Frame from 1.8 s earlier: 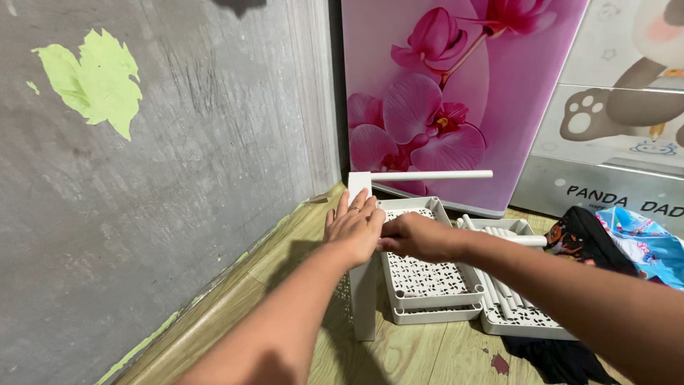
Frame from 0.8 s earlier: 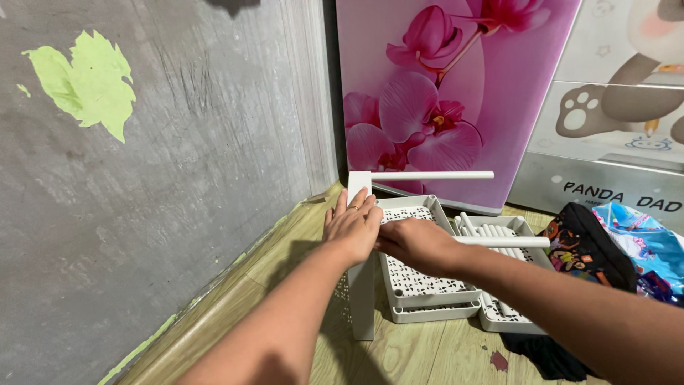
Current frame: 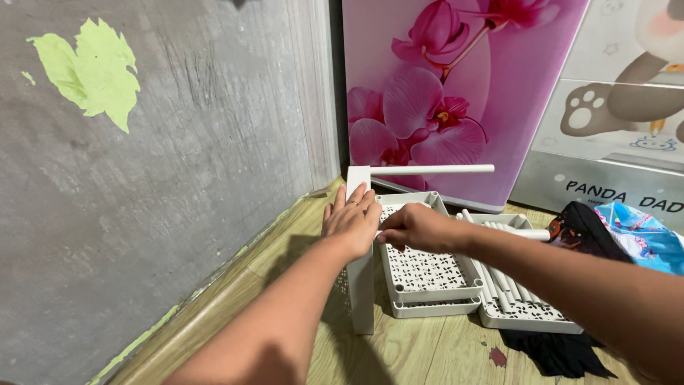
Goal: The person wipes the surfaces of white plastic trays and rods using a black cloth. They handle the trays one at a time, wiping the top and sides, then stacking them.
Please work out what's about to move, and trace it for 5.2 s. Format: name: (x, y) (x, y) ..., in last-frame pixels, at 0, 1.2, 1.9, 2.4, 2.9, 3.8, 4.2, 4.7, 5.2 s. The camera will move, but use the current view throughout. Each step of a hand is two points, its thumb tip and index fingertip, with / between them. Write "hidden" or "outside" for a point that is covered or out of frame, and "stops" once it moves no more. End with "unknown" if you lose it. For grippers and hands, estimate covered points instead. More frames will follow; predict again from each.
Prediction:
white plastic rod: (465, 235) (466, 236) (462, 230) (456, 225) (452, 231) (451, 227) (453, 237) (461, 233) (463, 234)
left hand: (373, 204)/(368, 190) (376, 205)/(372, 189) (379, 207)/(367, 187) (377, 207)/(361, 186) (408, 229)/(370, 189) (400, 264)/(368, 184) (398, 271)/(372, 187) stops
right hand: (378, 239)/(386, 245) (379, 243)/(382, 245) (401, 239)/(392, 228) (421, 229)/(401, 218) (424, 234)/(414, 228) (420, 231)/(417, 233) (402, 252)/(401, 243) (395, 239)/(395, 238) (402, 243)/(402, 232)

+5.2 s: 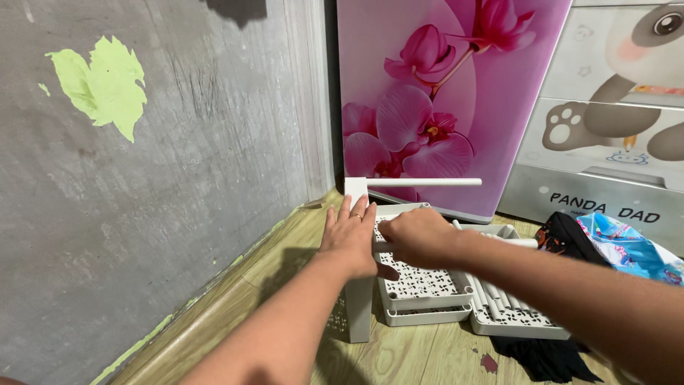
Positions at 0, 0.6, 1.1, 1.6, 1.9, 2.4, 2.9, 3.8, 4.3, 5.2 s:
white plastic rod: (456, 245) (457, 245) (459, 248) (466, 244) (480, 242) (523, 231) (515, 276) hidden hidden hidden
white plastic rod: (424, 182) (424, 182) (424, 182) (424, 182) (424, 182) (424, 182) (424, 182) (449, 214) (455, 229) (456, 234)
left hand: (397, 283)/(368, 202) (395, 283)/(372, 202) (385, 278)/(368, 202) (380, 275)/(365, 201) (397, 263)/(366, 202) (398, 239)/(371, 202) (389, 240)/(372, 202) (377, 277)/(372, 231) (380, 248)/(364, 196) (387, 255)/(368, 201)
right hand: (398, 253)/(399, 243) (401, 243)/(386, 239) (373, 252)/(370, 250) (381, 262)/(376, 256) (450, 235)/(448, 228) (559, 212)/(561, 214) (517, 242)/(521, 248) (391, 206)/(389, 201) (384, 214)/(388, 218) (384, 220)/(397, 232)

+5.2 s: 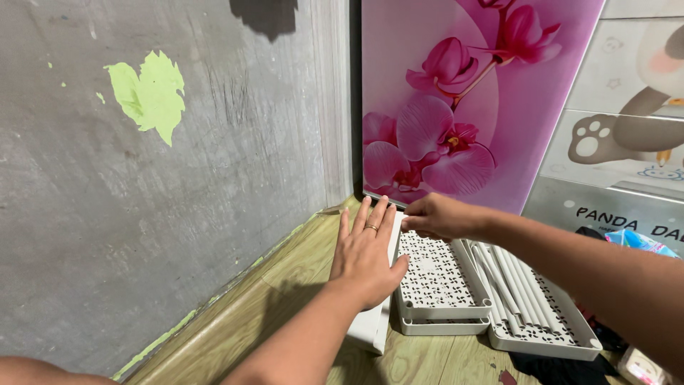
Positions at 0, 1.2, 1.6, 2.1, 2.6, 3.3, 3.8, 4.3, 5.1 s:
left hand: (406, 256)/(389, 204) (399, 257)/(390, 203) (393, 256)/(386, 202) (399, 259)/(392, 204) (393, 260)/(384, 204) (398, 258)/(389, 201) (394, 257)/(384, 202) (396, 260)/(388, 204) (388, 258)/(379, 202)
right hand: (403, 223)/(416, 235) (405, 221)/(413, 235) (401, 222)/(413, 223) (404, 222)/(410, 232) (399, 223)/(415, 230) (403, 220)/(409, 229) (398, 220)/(410, 226) (400, 215)/(412, 236) (395, 220)/(405, 222)

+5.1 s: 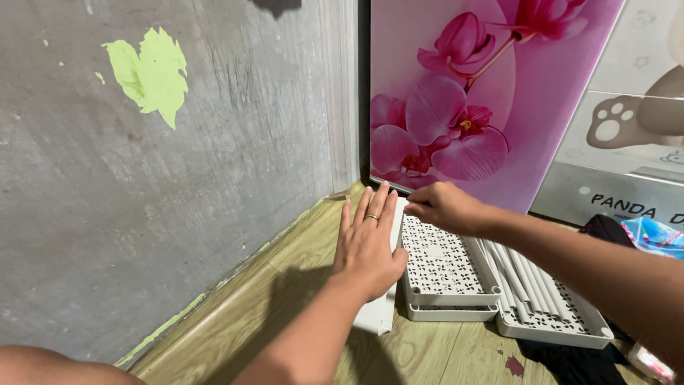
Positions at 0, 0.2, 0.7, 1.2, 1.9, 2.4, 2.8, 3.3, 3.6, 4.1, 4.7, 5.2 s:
left hand: (398, 249)/(389, 190) (400, 246)/(390, 190) (403, 252)/(392, 191) (400, 253)/(391, 193) (405, 255)/(397, 194) (401, 251)/(389, 190) (405, 255)/(397, 192) (401, 253)/(393, 192) (401, 252)/(392, 192) (404, 254)/(395, 192) (401, 246)/(387, 187) (420, 248)/(399, 190)
right hand: (405, 210)/(415, 212) (411, 213)/(419, 208) (407, 208)/(417, 220) (407, 216)/(420, 215) (412, 212)/(427, 229) (407, 214)/(415, 210) (414, 204)/(420, 220) (408, 205)/(431, 225) (407, 208)/(412, 221) (413, 210)/(428, 226) (406, 213)/(413, 204) (411, 202)/(428, 221)

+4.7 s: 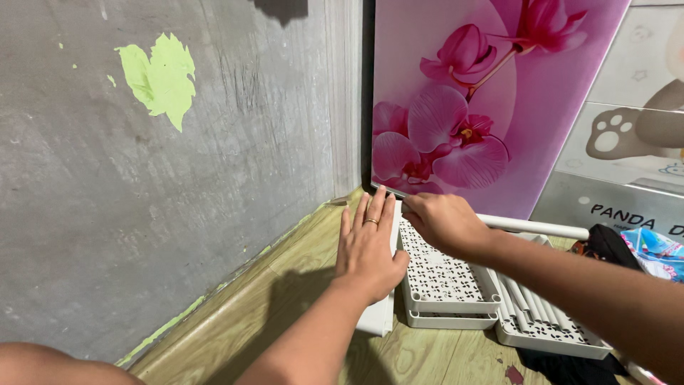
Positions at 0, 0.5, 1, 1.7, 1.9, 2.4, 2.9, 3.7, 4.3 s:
white plastic rod: (496, 221) (488, 228) (488, 233) (495, 219) (486, 221) (497, 223) (492, 227) (488, 232) (494, 232)
left hand: (401, 251)/(387, 193) (419, 253)/(399, 196) (417, 260)/(404, 200) (407, 253)/(388, 195) (409, 254)/(394, 195) stops
right hand: (405, 218)/(412, 210) (411, 208)/(427, 227) (421, 214)/(423, 233) (407, 214)/(410, 209) (410, 210)/(417, 225) (410, 215)/(413, 206) (413, 211)/(415, 228) (414, 210)/(423, 232) (412, 227)/(416, 227)

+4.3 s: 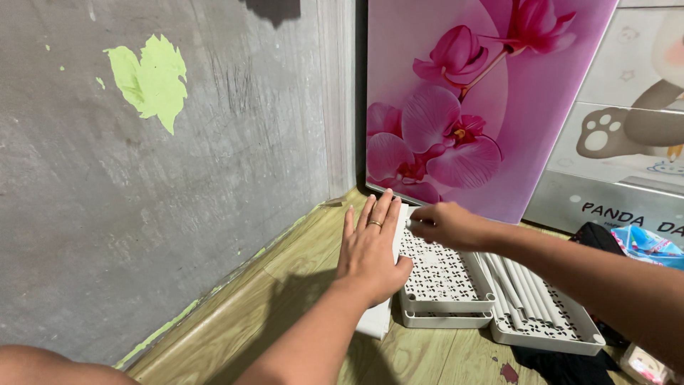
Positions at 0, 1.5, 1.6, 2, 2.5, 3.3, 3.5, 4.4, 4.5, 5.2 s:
white perforated plastic tray: (379, 274) (388, 247) (389, 245) (353, 238) (383, 210) (462, 231) (451, 233) (454, 243) stops
white plastic rod: (492, 235) (522, 271) (550, 284) stops
black cloth: (562, 367) (562, 367) (562, 367) (562, 367) (562, 367) (562, 367) (562, 367) (561, 361) (564, 363) (604, 319)
left hand: (404, 258)/(394, 197) (407, 212)/(390, 171) (404, 212)/(380, 167) (338, 204)/(292, 182) (368, 210)/(300, 212) (423, 267)/(400, 227) (420, 270)/(403, 233) (444, 287)/(436, 259) (445, 288)/(438, 259) (470, 274)/(465, 263)
right hand: (410, 228)/(414, 228) (549, 294)/(550, 297) (540, 295)/(539, 298) (481, 256)/(477, 262) (432, 217)/(411, 241) (504, 247)/(503, 240) (494, 260)/(494, 249) outside/(550, 384) outside (581, 252)/(582, 253)

